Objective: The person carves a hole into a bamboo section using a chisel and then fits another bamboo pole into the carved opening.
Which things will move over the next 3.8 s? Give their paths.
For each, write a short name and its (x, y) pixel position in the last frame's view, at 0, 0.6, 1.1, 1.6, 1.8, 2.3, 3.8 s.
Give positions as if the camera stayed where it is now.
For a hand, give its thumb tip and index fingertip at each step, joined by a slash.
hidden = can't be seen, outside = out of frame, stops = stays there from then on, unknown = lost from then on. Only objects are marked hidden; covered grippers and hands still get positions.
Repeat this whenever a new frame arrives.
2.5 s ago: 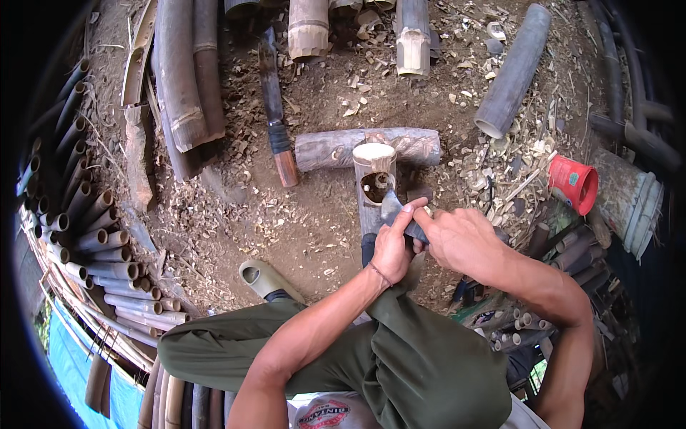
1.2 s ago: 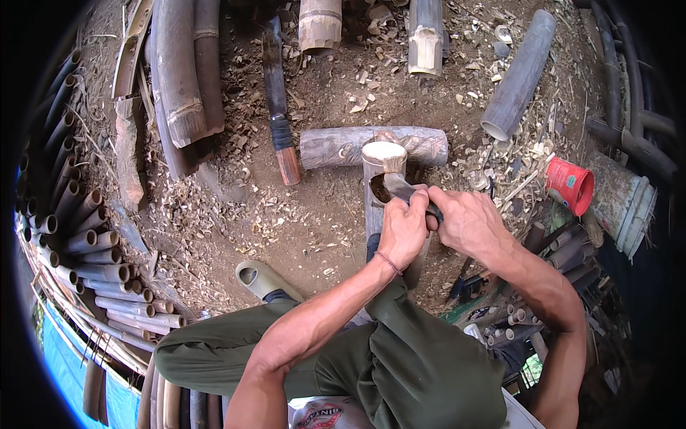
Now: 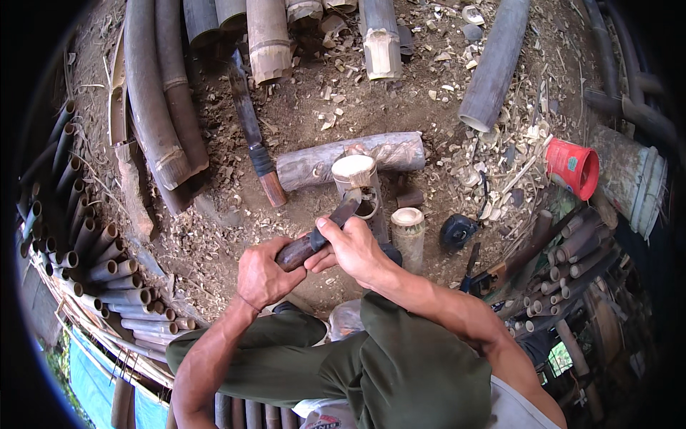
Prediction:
curved carving knife with dark handle: (318, 238) (334, 251) (343, 258) (320, 254) (317, 250) (328, 253) (352, 223)
left hand: (302, 266)/(293, 246) (353, 213)/(340, 217) (343, 288)/(340, 272) (301, 267)/(301, 257) (290, 269)/(297, 251) (300, 279)/(304, 259) (323, 239)/(301, 233)
right hand: (321, 219)/(311, 237) (382, 202)/(357, 198) (353, 246)/(351, 250) (349, 236)/(334, 240) (347, 238)/(332, 241) (352, 241)/(338, 243) (356, 218)/(336, 213)

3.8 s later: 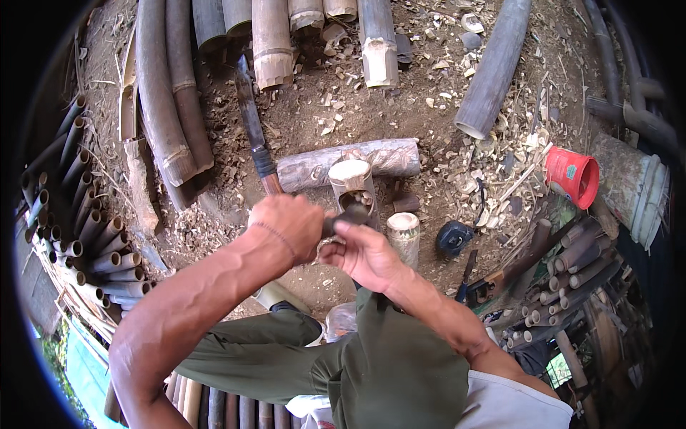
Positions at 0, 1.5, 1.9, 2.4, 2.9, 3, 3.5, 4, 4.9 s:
curved carving knife with dark handle: (331, 225) (392, 244) (405, 149) (430, 200) (486, 191) stops
tan bamboo pole with tapered end: (271, 39) (271, 39) (271, 39) (271, 39) (271, 39) outside (267, 7) (246, 76) outside
grey bamboo pole with whittled end: (377, 40) (377, 40) (377, 40) (377, 40) (377, 40) outside (423, 25) stops
left hand: (316, 241)/(295, 234) (387, 225)/(385, 247) (348, 195)/(374, 204) (293, 119)/(251, 105) (288, 78)/(236, 59) (310, 88)/(257, 67) (260, 79)/(305, 75) (302, 184)/(319, 161) (234, 336)/(179, 262)
right hand: (348, 222)/(329, 217) (395, 260)/(389, 226) (378, 199)/(384, 192) (439, 217)/(427, 194) (380, 105)/(421, 73) (364, 75)/(405, 52) (407, 105)/(420, 88) (346, 118)/(331, 94) (410, 254)/(438, 230)

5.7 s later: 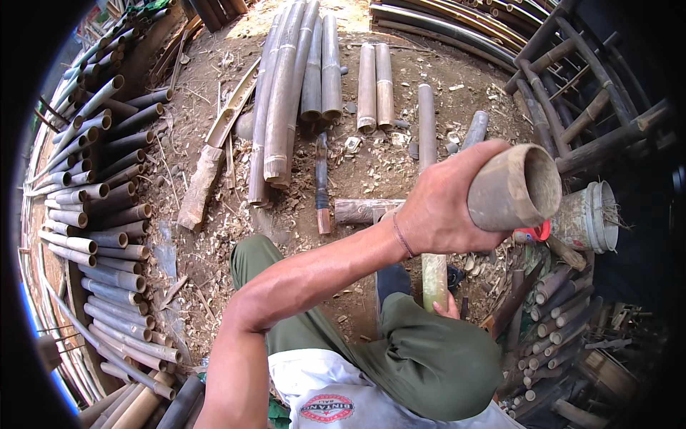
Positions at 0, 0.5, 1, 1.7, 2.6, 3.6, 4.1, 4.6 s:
curved carving knife with dark handle: (462, 241) (462, 241) (462, 241) (462, 241) (462, 241) (440, 207) (416, 207) (432, 210)
tan bamboo pole with tapered end: (488, 195) (448, 228) (478, 228) (409, 228) (421, 108) (397, 151) stops
short greenish-cream bamboo piece: (434, 282) (609, 311) (615, 331) (427, 295) (408, 244) stops
left hand: (503, 233)/(505, 142) (505, 273)/(528, 191) (508, 266)/(532, 210) (376, 237)/(395, 201) (413, 188)/(397, 171) (388, 247)/(364, 241) (394, 246)/(368, 237) (394, 246)/(370, 238)
right hand: (430, 308)/(439, 289) (601, 351)/(618, 276) (574, 362)/(631, 291) (416, 305)/(444, 275) (450, 153)/(453, 147) (438, 199)/(441, 187) (407, 208)/(414, 192) (436, 192)/(436, 189)

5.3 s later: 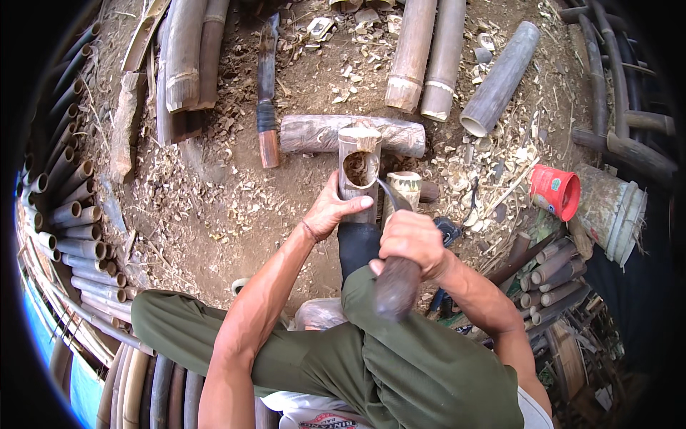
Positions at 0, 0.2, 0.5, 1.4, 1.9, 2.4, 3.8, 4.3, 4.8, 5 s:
curved carving knife with dark handle: (405, 227) (393, 231) (390, 234) (385, 235) (379, 228) (373, 216) (415, 222) (437, 218) (408, 187) (397, 174)
left hand: (370, 201)/(357, 170) (371, 200)/(359, 170) (376, 199)/(359, 172) (359, 201)/(350, 170) (364, 196)/(354, 172) (362, 186)/(351, 173) (381, 254)/(360, 227) (426, 270)/(408, 240) (400, 179)/(405, 203) (387, 166)/(398, 186)
right hand: (375, 259)/(389, 249) (359, 274)/(371, 261) (363, 275)/(368, 263) (373, 280)/(370, 267) (373, 271)/(366, 262) (366, 253)/(365, 245) (406, 227)/(398, 211) (427, 243)/(426, 197) (415, 206)/(413, 185) (411, 190)/(408, 177)

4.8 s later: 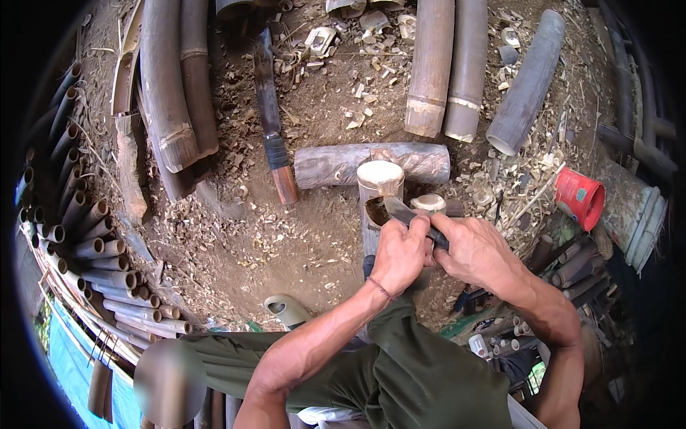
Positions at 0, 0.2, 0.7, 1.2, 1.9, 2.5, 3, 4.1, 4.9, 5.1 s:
curved carving knife with dark handle: (431, 231) (420, 226) (428, 154) (418, 251) (374, 248) (408, 265) (416, 255) (412, 221) (356, 271) (346, 257)
left hand: (423, 216)/(428, 241) (410, 211)/(420, 233) (364, 197)/(389, 188) (408, 233)/(428, 248) (377, 230)/(359, 250) (398, 244)/(413, 246) (407, 234)/(427, 249) (396, 206)/(422, 225) (313, 302)/(314, 273) (290, 278)/(298, 255)
right hand: (438, 247)/(436, 224) (434, 239)/(431, 222) (392, 214)/(394, 204) (432, 268)/(429, 247) (368, 271)/(378, 250) (420, 284)/(413, 260) (433, 270)/(426, 250) (427, 237)/(426, 219) (371, 253)/(352, 248) (365, 252)/(342, 249)

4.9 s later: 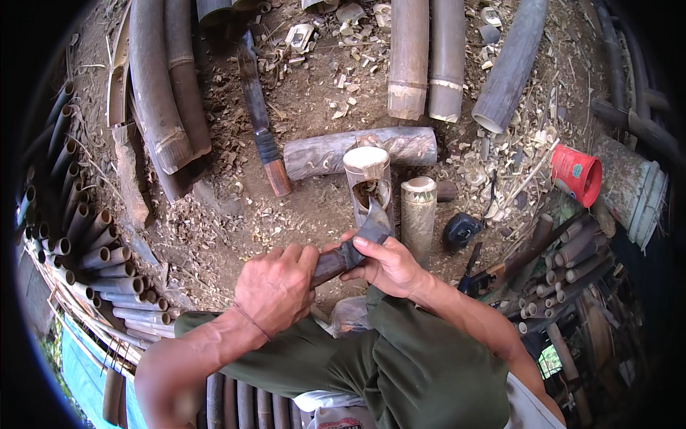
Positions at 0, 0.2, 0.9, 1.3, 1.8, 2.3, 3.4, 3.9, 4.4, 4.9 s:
curved carving knife with dark handle: (349, 255) (339, 241) (387, 247) (341, 249) (336, 237) (380, 254) (368, 187) (507, 181) (502, 196) (502, 196)
tan bamboo pole with tapered end: (408, 56) (408, 56) (408, 56) (408, 56) (408, 56) (408, 56) (408, 56) (414, 1) (423, 132) outside
left hand: (309, 288)/(309, 259) (286, 266)/(293, 243) (371, 283)/(362, 263) (300, 276)/(309, 252) (288, 260)/(296, 243) (377, 288)/(370, 264) (333, 188)/(323, 187) (416, 102)/(368, 71) (321, 126)/(321, 120) unknown
right hand: (363, 237)/(344, 233) (357, 235)/(335, 235) (379, 229)/(373, 231) (356, 238)/(341, 239) (352, 230)/(333, 230) (379, 232)/(377, 234) (378, 192)/(361, 190) (485, 179)/(501, 176) (393, 249)/(376, 182) (403, 230)/(437, 207)

